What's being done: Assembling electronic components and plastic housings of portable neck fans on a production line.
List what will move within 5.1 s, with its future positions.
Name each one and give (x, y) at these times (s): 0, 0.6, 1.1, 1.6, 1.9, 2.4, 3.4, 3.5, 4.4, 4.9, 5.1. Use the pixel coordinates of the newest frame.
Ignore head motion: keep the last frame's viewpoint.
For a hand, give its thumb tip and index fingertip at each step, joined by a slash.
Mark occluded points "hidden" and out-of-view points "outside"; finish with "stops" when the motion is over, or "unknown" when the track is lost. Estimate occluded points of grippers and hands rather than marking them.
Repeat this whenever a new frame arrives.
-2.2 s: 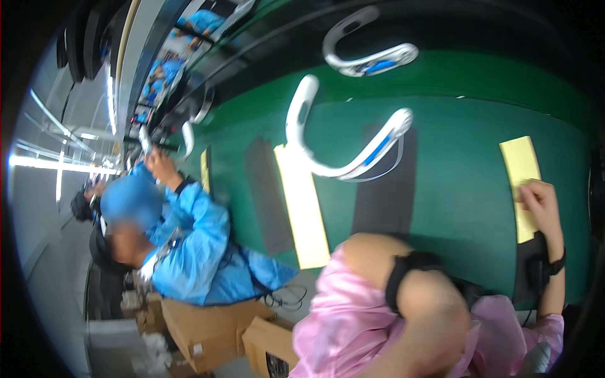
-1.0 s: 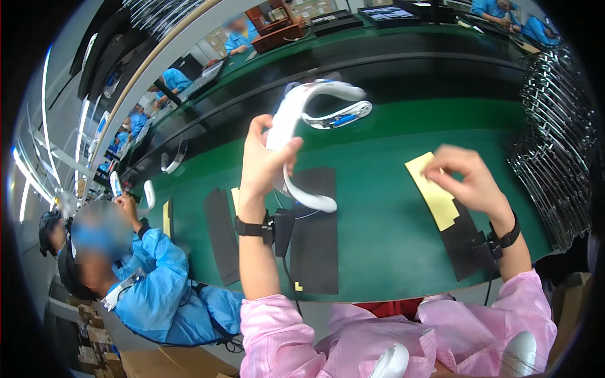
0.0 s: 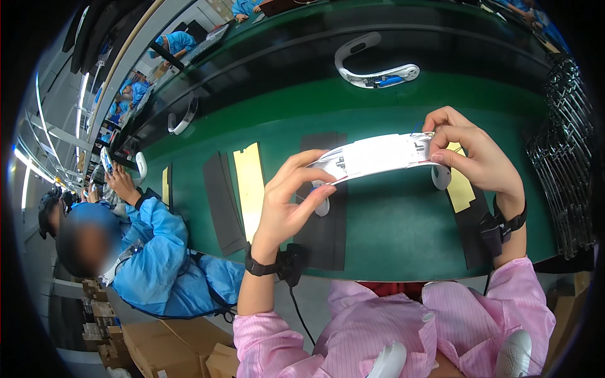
white U-shaped neck fan with blue battery: (376, 155) (373, 146) (373, 146) (372, 148) (380, 149) (368, 145) (365, 146) (364, 146) (439, 142) (390, 121) (393, 134)
left hand: (331, 191)/(328, 179) (316, 176)/(311, 167) (302, 169)/(302, 164) (306, 160)/(303, 149) (342, 198)/(348, 147) (313, 185)/(314, 155) (303, 181)/(292, 153) (302, 181)/(291, 150) (430, 192)/(436, 178) (415, 148)/(421, 131) (430, 156)/(399, 118)
right hand: (437, 158)/(440, 156) (434, 136)/(437, 136) (429, 133)/(429, 129) (439, 117)/(433, 125) (439, 124)/(433, 126) (430, 147)/(429, 148) (430, 133)/(438, 133) (431, 131)/(438, 132) (496, 124)/(492, 120) (454, 129)/(441, 126) (450, 127)/(439, 113)

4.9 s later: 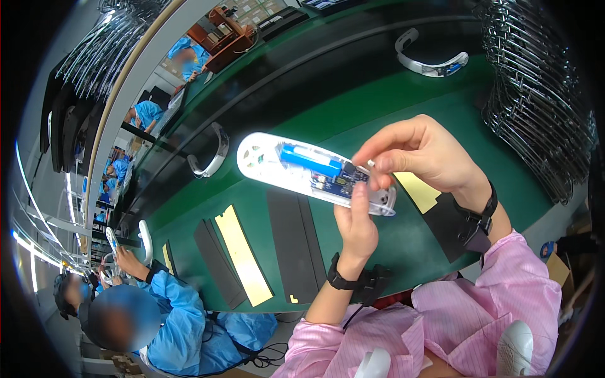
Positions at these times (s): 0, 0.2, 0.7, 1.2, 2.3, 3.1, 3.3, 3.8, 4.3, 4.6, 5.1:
white U-shaped neck fan with blue battery: (320, 176) (327, 185) (318, 184) (293, 196) (294, 229) (292, 235) (296, 235) (301, 212) (350, 278) (334, 278) (233, 219)
left hand: (358, 182)/(364, 161) (373, 185)/(339, 158) (363, 174)/(331, 151) (269, 207)/(285, 166) (277, 278)/(288, 208) (267, 272)/(270, 208) (271, 262)/(268, 209) (241, 161)/(281, 155) (379, 186)/(403, 215) (365, 185)/(386, 219) (257, 233)/(270, 183)
right hand: (376, 161)/(367, 160) (376, 158)/(366, 146) (377, 165)/(373, 151) (365, 196)/(360, 187) (353, 214)/(353, 209) (365, 223)/(360, 214) (363, 223)/(358, 214) (331, 134)/(325, 121) (383, 250)/(359, 244) (374, 232)/(355, 233) (292, 212)/(293, 205)

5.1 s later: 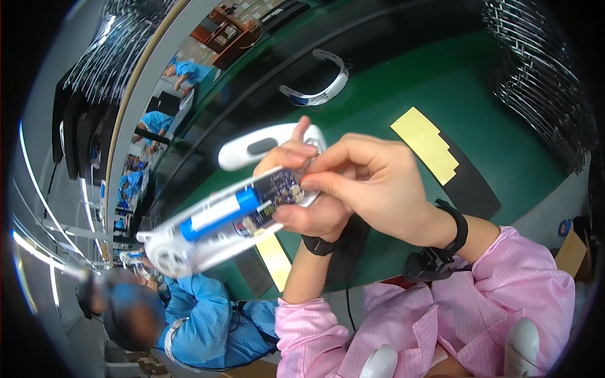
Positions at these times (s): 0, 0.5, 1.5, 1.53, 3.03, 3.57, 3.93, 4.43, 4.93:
white U-shaped neck fan with blue battery: (257, 197) (284, 221) (297, 232) (297, 232) (325, 111) stops
white U-shaped neck fan with blue battery: (329, 93) (329, 93) (329, 93) (329, 93) (401, 43) (384, 131) (368, 179) (369, 177) (372, 174)
left hand: (284, 199)/(293, 154) (335, 201)/(310, 178) (341, 216)/(314, 191) (340, 219)/(313, 192) (402, 52)/(393, 51) (427, 200)/(419, 176) (387, 190)/(379, 157) (415, 180)/(388, 157) (418, 173)/(400, 159)
right hand: (316, 180)/(316, 172) (324, 189)/(316, 182) (336, 210)/(333, 200) (335, 210)/(333, 200) (449, 132)/(436, 132) (431, 173)/(429, 141) (423, 196)/(414, 188) (431, 190)/(431, 185) (437, 182)/(433, 171)

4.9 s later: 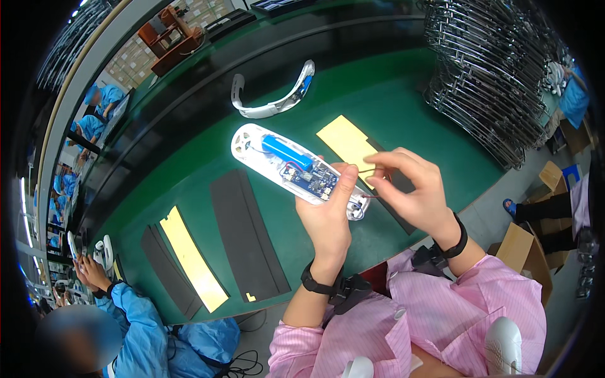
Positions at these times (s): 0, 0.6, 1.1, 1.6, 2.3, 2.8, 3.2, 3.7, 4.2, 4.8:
white U-shaped neck fan with blue battery: (302, 172) (297, 175) (295, 182) (300, 185) (300, 191) (308, 172) (304, 185) (329, 180) (349, 180) (348, 175)
left hand: (353, 169)/(332, 157) (278, 192)/(318, 155) (284, 202)/(320, 158) (307, 208)/(327, 155) (354, 212)/(347, 158) (270, 197)/(328, 168) (264, 207)/(328, 185) (303, 203)/(350, 203) (317, 187)/(363, 209) (314, 173)/(359, 208)
right hand: (373, 177)/(368, 166) (354, 194)/(354, 185) (354, 196)/(354, 187) (367, 194)/(367, 187) (369, 203)/(369, 192) (381, 151)/(376, 149) (389, 176)/(386, 171) (381, 206)/(381, 197) (379, 187)/(372, 178) (371, 192)/(366, 183)

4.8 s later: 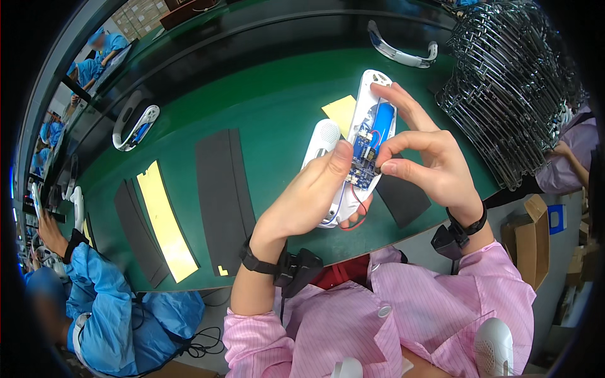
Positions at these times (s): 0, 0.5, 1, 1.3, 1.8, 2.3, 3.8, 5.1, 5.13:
white U-shaped neck fan with blue battery: (359, 151) (360, 152) (337, 201) (321, 179) (290, 174) (289, 194) (157, 156) (205, 214) (203, 214)
left hand: (335, 133)/(368, 186) (337, 132)/(369, 186) (360, 25)/(417, 171) (312, 245)/(323, 150) (276, 233)/(250, 205) (238, 234)/(219, 207) (262, 134)/(257, 124) (212, 120)/(201, 154) (215, 118)/(206, 152)
right hand: (386, 171)/(382, 160) (385, 175)/(385, 169) (403, 169)/(400, 147) (401, 133)/(392, 129) (370, 138)/(359, 134) (364, 153)/(356, 151) (266, 149)/(256, 135) (230, 236)/(219, 221) (233, 233)/(222, 218)

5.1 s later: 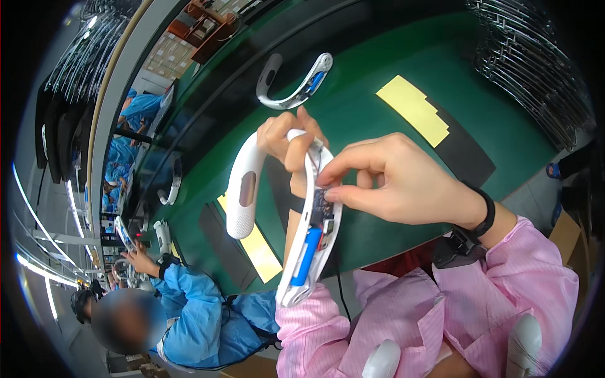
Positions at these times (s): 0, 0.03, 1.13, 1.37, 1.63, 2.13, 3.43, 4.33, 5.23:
white U-shaped neck fan with blue battery: (307, 194) (306, 194) (235, 104) stops
white U-shaped neck fan with blue battery: (290, 103) (290, 103) (290, 103) (331, 61) stops
white U-shaped neck fan with loose wires: (174, 192) (174, 192) (174, 192) (174, 192) (174, 192) (192, 172) (250, 196) (252, 198) (295, 227)
left hand: (302, 107)/(303, 133) (304, 105)/(306, 132) (281, 105)/(283, 81) (316, 88)/(318, 77) (256, 104)/(253, 89) (195, 192)/(185, 180) (265, 240)/(254, 224) (256, 228)/(247, 221) (349, 219)/(351, 221)
right hand: (341, 198)/(330, 186) (343, 194)/(332, 182) (426, 112)/(419, 115) (428, 115)/(421, 116) (434, 120)/(430, 121) (446, 123)/(441, 128) (329, 177)/(328, 170) (329, 166)/(325, 154) (360, 129)/(359, 139)

